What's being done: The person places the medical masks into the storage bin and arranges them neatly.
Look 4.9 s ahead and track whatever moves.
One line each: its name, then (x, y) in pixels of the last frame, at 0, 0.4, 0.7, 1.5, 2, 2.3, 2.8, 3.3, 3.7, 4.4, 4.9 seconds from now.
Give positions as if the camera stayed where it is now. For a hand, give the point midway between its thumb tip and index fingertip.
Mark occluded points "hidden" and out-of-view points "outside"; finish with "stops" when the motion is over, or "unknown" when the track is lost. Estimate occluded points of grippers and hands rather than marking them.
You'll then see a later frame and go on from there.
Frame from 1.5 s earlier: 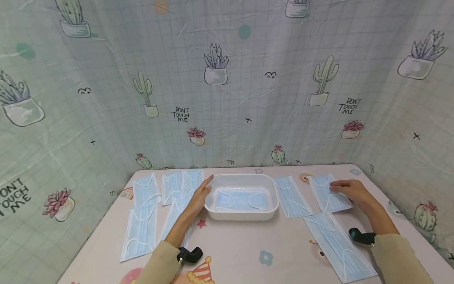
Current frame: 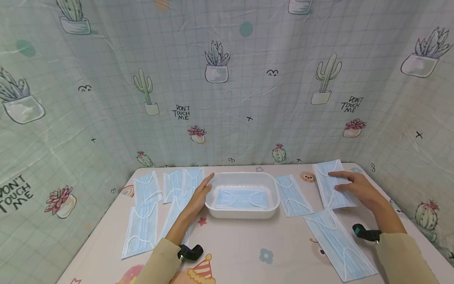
light blue medical mask: (334, 185) (334, 180) (333, 176) (317, 173) (294, 169) (280, 167) (265, 169) (253, 171) (246, 175) (242, 187) (243, 193)
right hand: (332, 181) (333, 177) (331, 174) (314, 169) (290, 166) (277, 165) (261, 167) (250, 170) (245, 176) (240, 186) (241, 194)

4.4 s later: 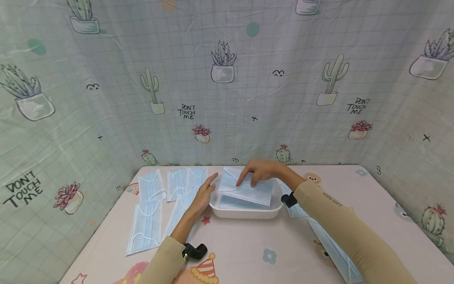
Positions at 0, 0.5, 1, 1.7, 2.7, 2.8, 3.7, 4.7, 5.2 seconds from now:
light blue medical mask: (246, 187) (247, 193) (246, 196) stops
right hand: (244, 186) (245, 194) (245, 196) (243, 188) (243, 186) (243, 186) (242, 187) (245, 182) (257, 172)

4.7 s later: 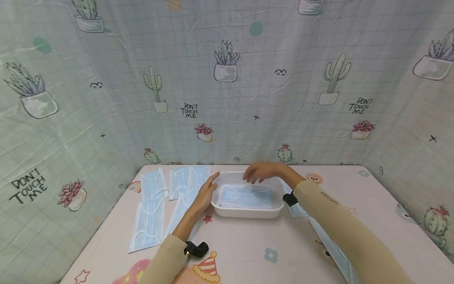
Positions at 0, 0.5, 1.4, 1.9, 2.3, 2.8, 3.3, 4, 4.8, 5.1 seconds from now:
light blue medical mask: (335, 251) (335, 251) (335, 251) (335, 251) (335, 251) (335, 251) (335, 251) (352, 243) (346, 228) (341, 222)
right hand: (246, 181) (259, 171) (302, 188) (320, 199) (327, 208) (329, 211) (330, 214) (334, 214) (331, 198) (329, 197)

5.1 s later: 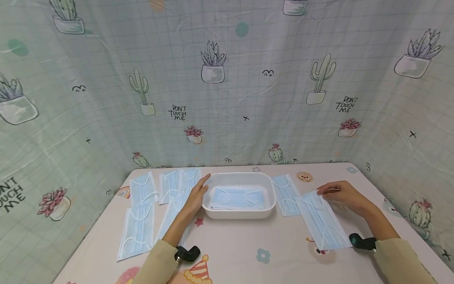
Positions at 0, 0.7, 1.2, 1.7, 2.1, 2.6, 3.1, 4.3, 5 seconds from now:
light blue medical mask: (323, 221) (320, 216) (320, 209) (321, 204) (319, 203) (318, 199) (317, 193) (305, 179) (278, 168)
right hand: (319, 195) (317, 194) (318, 193) (317, 193) (317, 196) (318, 196) (318, 190) (306, 175) (279, 164)

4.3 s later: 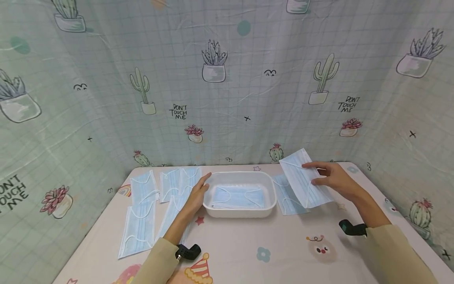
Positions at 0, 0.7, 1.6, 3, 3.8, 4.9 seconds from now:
light blue medical mask: (306, 178) (279, 168) (249, 173) (238, 193) (236, 197) (237, 199)
right hand: (307, 174) (280, 164) (248, 169) (234, 190) (235, 190) (235, 179)

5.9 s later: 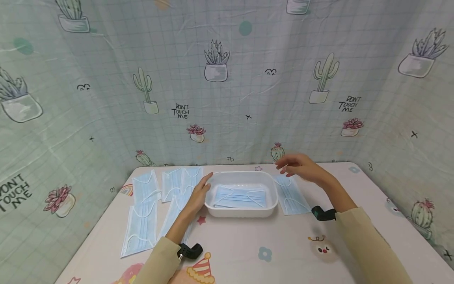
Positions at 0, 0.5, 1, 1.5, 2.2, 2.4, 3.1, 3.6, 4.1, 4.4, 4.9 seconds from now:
light blue medical mask: (292, 195) (292, 195) (292, 195) (292, 195) (292, 195) (294, 192) (296, 192) (300, 191) (301, 193) (302, 188) (302, 186)
right hand: (279, 167) (292, 176) (296, 180) (298, 184) (300, 189) (299, 189) (302, 187) (303, 187) (298, 188) (295, 189) (295, 191)

